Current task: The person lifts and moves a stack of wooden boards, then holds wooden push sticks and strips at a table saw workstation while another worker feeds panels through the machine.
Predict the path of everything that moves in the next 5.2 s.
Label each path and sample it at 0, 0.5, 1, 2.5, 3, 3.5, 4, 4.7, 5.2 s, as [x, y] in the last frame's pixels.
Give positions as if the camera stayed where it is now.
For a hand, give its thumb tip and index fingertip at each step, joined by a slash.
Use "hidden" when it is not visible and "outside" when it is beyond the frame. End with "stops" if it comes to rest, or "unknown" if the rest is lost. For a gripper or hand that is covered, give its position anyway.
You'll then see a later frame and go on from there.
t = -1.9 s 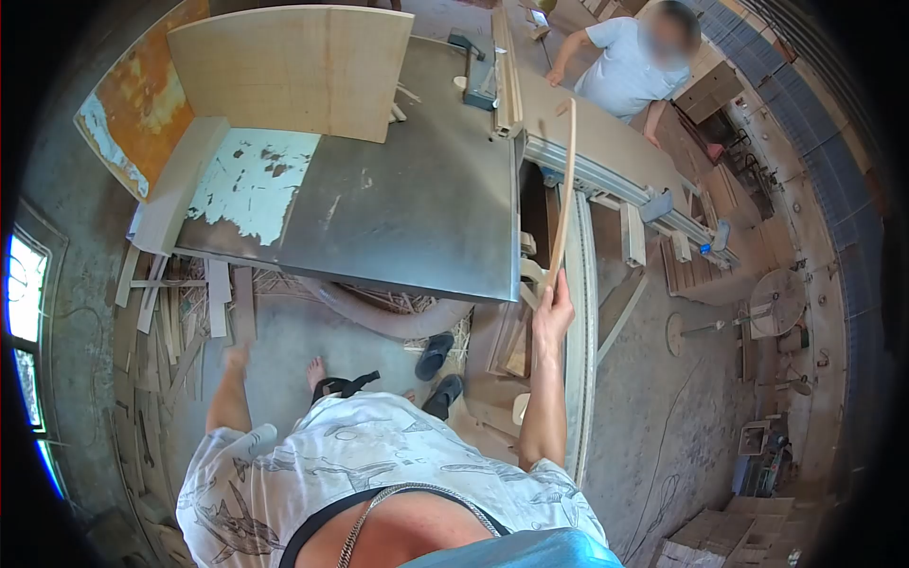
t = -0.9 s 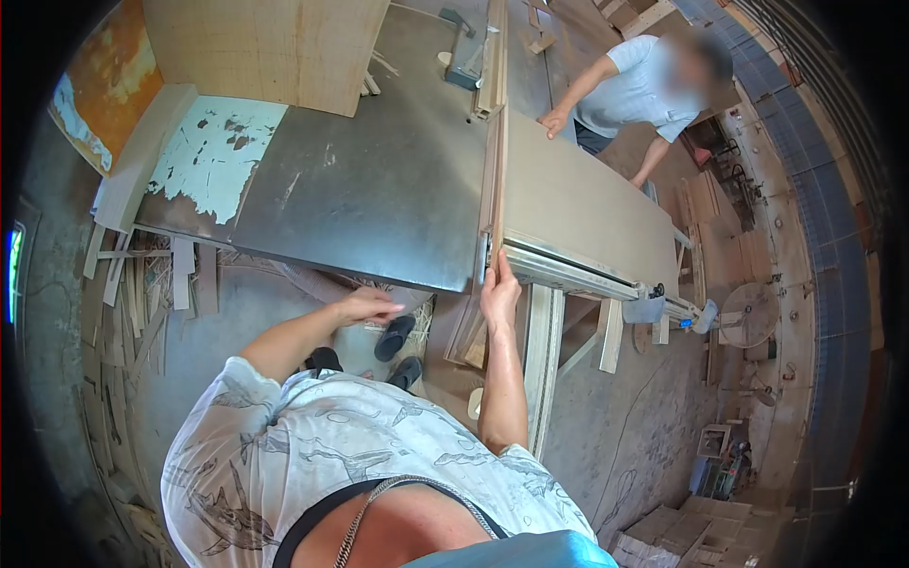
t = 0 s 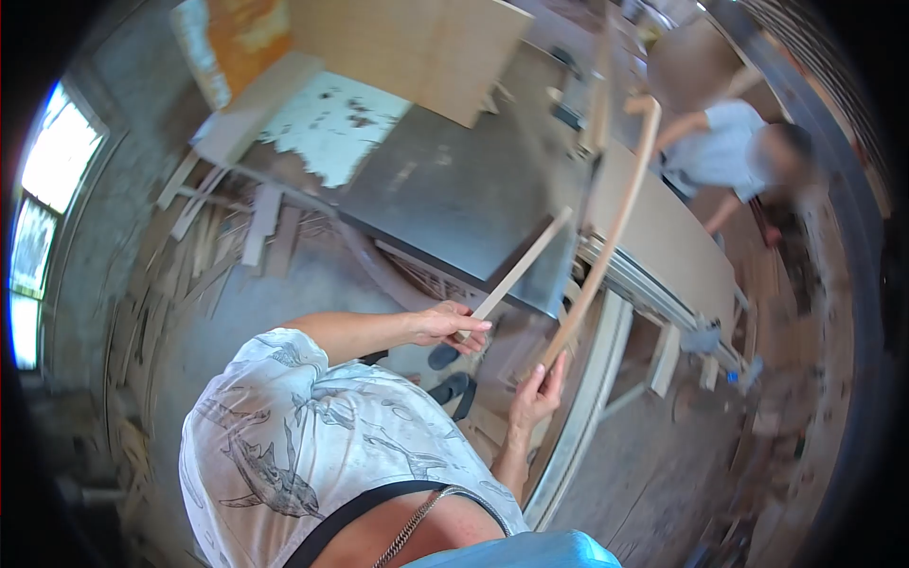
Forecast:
long hooked wooden push stick: [614, 234] [515, 147] [509, 148] [610, 163] [592, 225] [577, 309] [602, 231] [508, 136] [553, 166]
narrow pale wooden strip: [517, 270] [269, 158] [274, 118] hidden hidden hidden hidden hidden hidden
narrow pale wooden strip: hidden hidden hidden [591, 180] [586, 213] [566, 299] [461, 257] [258, 132] [291, 113]
left hand: [487, 326]/[483, 328] [236, 214]/[245, 216] [232, 161]/[230, 171] [330, 286]/[326, 292] [463, 304]/[458, 309] [550, 341]/[551, 358] [411, 317]/[417, 316] [217, 178]/[227, 182] [250, 145]/[230, 163]
right hand: [540, 368]/[564, 354] [447, 278]/[470, 264] [440, 274]/[469, 261] [604, 213]/[614, 207] [568, 300]/[581, 286] [522, 418]/[539, 406] [522, 364]/[548, 351] [436, 268]/[466, 253] [474, 313]/[503, 299]

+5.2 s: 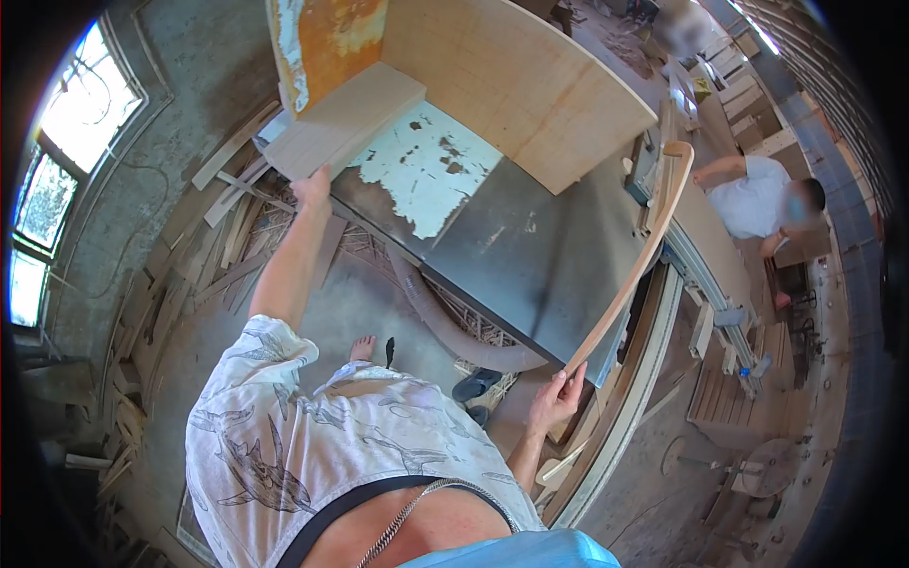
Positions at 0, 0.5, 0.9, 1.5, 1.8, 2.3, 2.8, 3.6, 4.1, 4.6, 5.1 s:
long hooked wooden push stick: [643, 258] [682, 346] [692, 306] [690, 302] [686, 312] [689, 314] [691, 293] [679, 261] [660, 277] [651, 325] [649, 375]
narrow pale wooden strip: hidden hidden hidden hidden hidden hidden hidden hidden [649, 271] [647, 315] [611, 373]
left hand: [328, 165]/[300, 179] [334, 288]/[318, 301] [362, 312]/[350, 319] [392, 322]/[381, 327] [391, 338]/[381, 343] [405, 338]/[396, 345] [401, 335]/[392, 339] [393, 333]/[387, 337] [382, 348]/[377, 356] [582, 380]/[565, 382] [589, 426]/[582, 422]
right hand: [563, 374]/[586, 364] [628, 411]/[645, 402] [644, 374]/[655, 365] [643, 370]/[653, 361] [640, 378]/[654, 368] [641, 380]/[655, 370] [649, 359]/[663, 349] [656, 316]/[667, 306] [640, 328]/[650, 318] [612, 391]/[624, 380] [589, 464]/[604, 454]

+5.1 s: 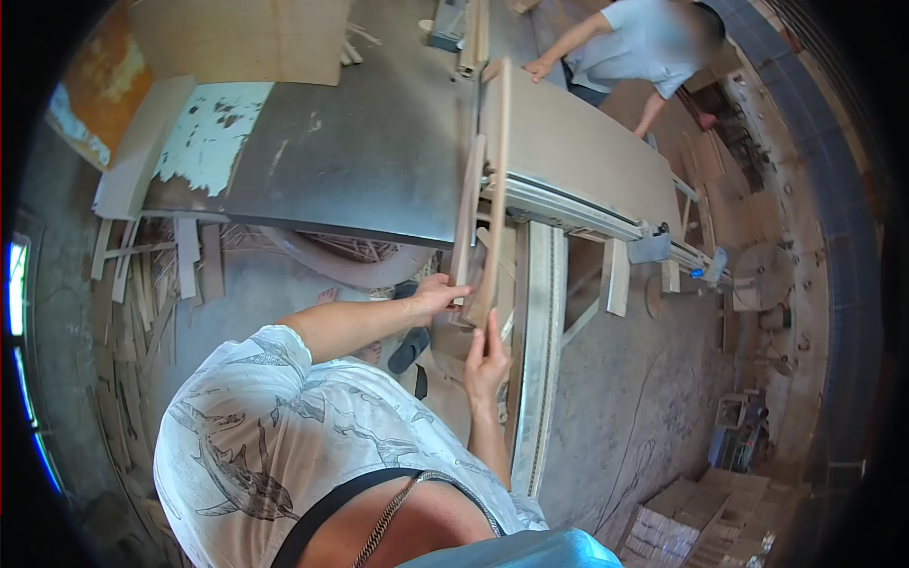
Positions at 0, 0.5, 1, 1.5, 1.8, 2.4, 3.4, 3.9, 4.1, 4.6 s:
long hooked wooden push stick: [498, 192] [450, 103] [341, 70] [402, 92] [475, 133] [499, 78] [477, 197] [511, 166] [488, 130] [356, 68]
narrow pale wooden strip: [467, 216] [277, 196] [140, 187] [161, 145] hidden hidden hidden hidden hidden hidden
narrow pale wooden strip: hidden hidden hidden hidden hidden hidden [466, 197] [448, 222] [360, 215] [133, 194]
left hand: [471, 287]/[466, 287] [249, 277]/[263, 275] [128, 240]/[139, 238] [140, 187]/[137, 203] [124, 194]/[137, 207] [236, 335]/[233, 347] [451, 240]/[458, 262] [442, 295]/[440, 295] [335, 295]/[344, 292] [138, 260]/[148, 257]
right hand: [480, 331]/[495, 311] [414, 275]/[436, 253] [305, 225]/[330, 203] [358, 252]/[385, 230] [431, 274]/[452, 256] [502, 150]/[514, 134] [462, 311]/[475, 291] [478, 320]/[498, 298] [448, 305]/[469, 283] [324, 244]/[346, 220]

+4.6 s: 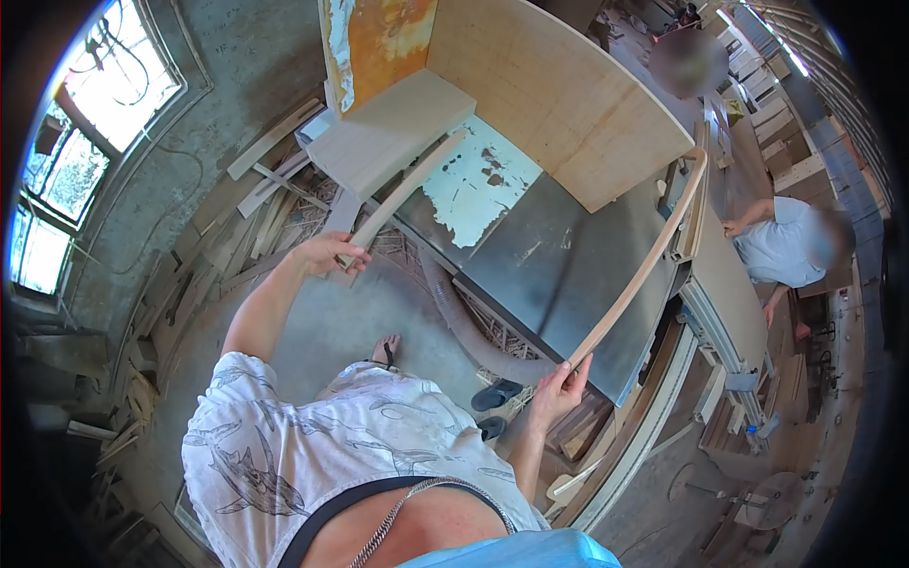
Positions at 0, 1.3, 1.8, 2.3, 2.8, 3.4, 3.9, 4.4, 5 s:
long hooked wooden push stick: [658, 253] [715, 342] [709, 266] [681, 323] [646, 392] [702, 369] [667, 274] [682, 294] [697, 369]
narrow pale wooden strip: [402, 192] [448, 155] hidden hidden hidden hidden hidden hidden hidden
narrow pale wooden strip: hidden hidden hidden [679, 309] [643, 384] [617, 391] [427, 214] [425, 165] hidden
left hand: [360, 250]/[364, 249] [414, 263]/[402, 264] [468, 149]/[455, 143] [502, 180]/[491, 176] [614, 409]/[602, 426] [589, 429]/[578, 426] [384, 265]/[387, 265] [383, 199]/[368, 199] [377, 173]/[368, 188]
right hand: [567, 366]/[588, 355] [669, 406]/[681, 397] [686, 323]/[693, 317] [649, 382]/[662, 372] [588, 469]/[602, 461] [602, 467]/[623, 460] [572, 384]/[595, 375] [584, 405]/[605, 397] [628, 446]/[646, 438]

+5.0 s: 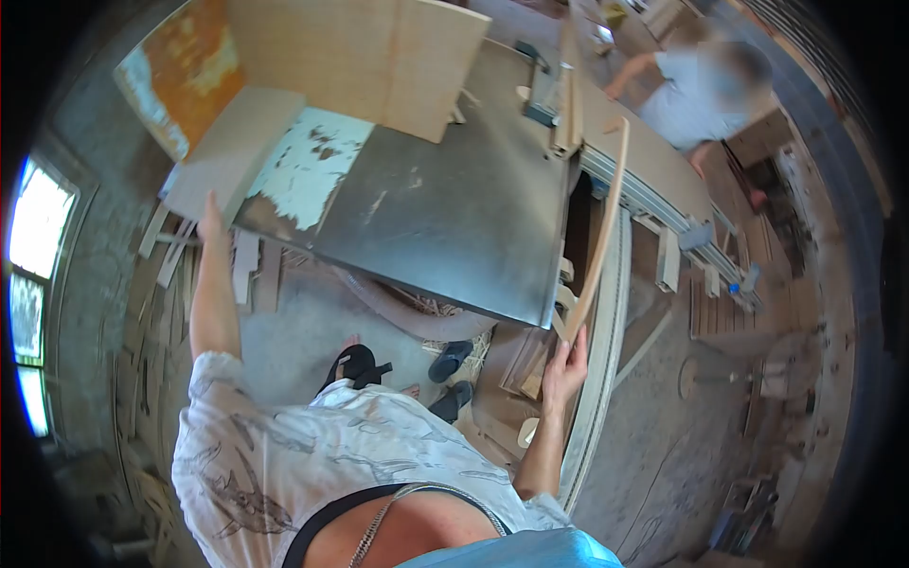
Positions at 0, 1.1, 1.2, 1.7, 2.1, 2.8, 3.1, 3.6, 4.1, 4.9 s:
long hooked wooden push stick: [608, 227] [572, 210] [571, 221] [560, 318] [630, 257] [420, 222] [424, 208] [465, 189] [620, 230] [585, 213]
narrow pale wooden strip: hidden [562, 200] [562, 210] [553, 295] [535, 294] [180, 192] [174, 172] [199, 137] stops
left hand: [212, 189]/[219, 207] [192, 223]/[204, 225] [229, 251]/[238, 254] [541, 344]/[543, 363] [519, 363]/[511, 365] [148, 257]/[160, 254] [144, 222]/[156, 224] [168, 180]/[172, 187] [172, 246]/[190, 244] [414, 333]/[402, 326]
right hand: [567, 345]/[586, 328] [559, 285]/[571, 269] [556, 300]/[568, 283] [524, 428]/[541, 413] [566, 403]/[589, 387] [382, 332]/[401, 318] [380, 318]/[401, 305] [403, 328]/[427, 312] [587, 322]/[602, 307] [575, 286]/[586, 271]

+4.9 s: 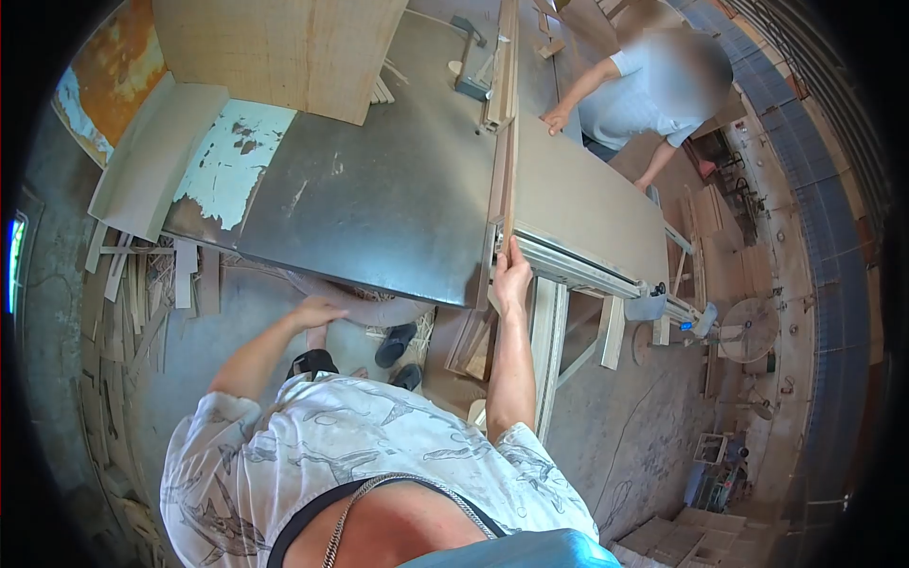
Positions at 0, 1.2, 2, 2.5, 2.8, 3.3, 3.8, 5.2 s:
long hooked wooden push stick: [510, 182] [498, 190] [406, 154] [452, 174] [534, 219] [547, 168] [529, 197] [510, 217]
narrow pale wooden strip: [498, 173] [357, 258] [112, 170] [133, 135] [126, 142] stops
narrow pale wooden strip: hidden hidden hidden hidden hidden hidden [516, 188] [273, 286]
left hand: [345, 316]/[335, 311] [308, 352]/[317, 346] [77, 245]/[90, 243] [95, 192]/[89, 220] [72, 219]/[91, 214] [225, 396]/[222, 404] [293, 324]/[281, 336] [231, 374]/[247, 360]
right hand: [502, 255]/[514, 239] [449, 360]/[469, 338] [340, 322]/[368, 302] [381, 348]/[410, 330] [467, 362]/[490, 344] [532, 251]/[544, 235] [519, 265]/[532, 247] [441, 382]/[468, 363]

